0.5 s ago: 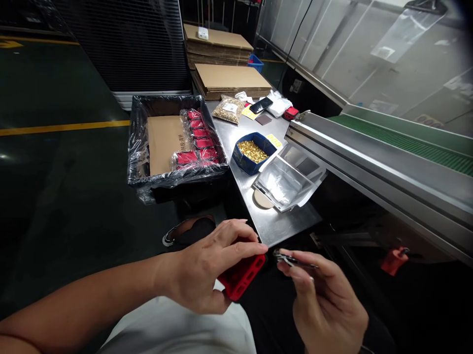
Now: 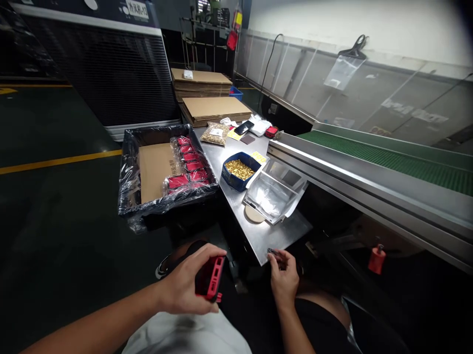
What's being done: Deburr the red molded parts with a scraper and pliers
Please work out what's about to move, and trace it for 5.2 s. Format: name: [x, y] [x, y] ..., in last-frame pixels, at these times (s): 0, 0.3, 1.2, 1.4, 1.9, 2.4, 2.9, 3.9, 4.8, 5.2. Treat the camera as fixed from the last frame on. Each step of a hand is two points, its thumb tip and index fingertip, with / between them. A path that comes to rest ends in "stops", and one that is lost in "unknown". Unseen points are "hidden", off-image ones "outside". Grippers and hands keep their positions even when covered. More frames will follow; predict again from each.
red and black molded plastic housing: [212, 278] [199, 299] [201, 279] [208, 284] [208, 291] [214, 297] [214, 305] [241, 295] [247, 297] [248, 287]
small metal clipper pliers: [276, 255] [276, 255] [274, 257] [225, 265] [215, 269] [224, 267] [218, 273] [263, 264] [266, 259] [274, 261]
left hand: [214, 306]/[226, 255] [209, 307]/[213, 272] [195, 237]/[216, 250] [198, 235]/[223, 248] [202, 237]/[229, 252] [208, 239]/[230, 257] [210, 241]/[236, 262] [229, 277]/[244, 263] [249, 309]/[242, 279] [237, 286]/[234, 287]
right hand: [272, 253]/[278, 250] [274, 254]/[280, 255] [267, 260]/[275, 254] [225, 277]/[226, 265] [212, 279]/[213, 273] [226, 280]/[223, 266] [226, 283]/[216, 266] [272, 261]/[258, 267] [274, 254]/[259, 262] [281, 259]/[262, 262]

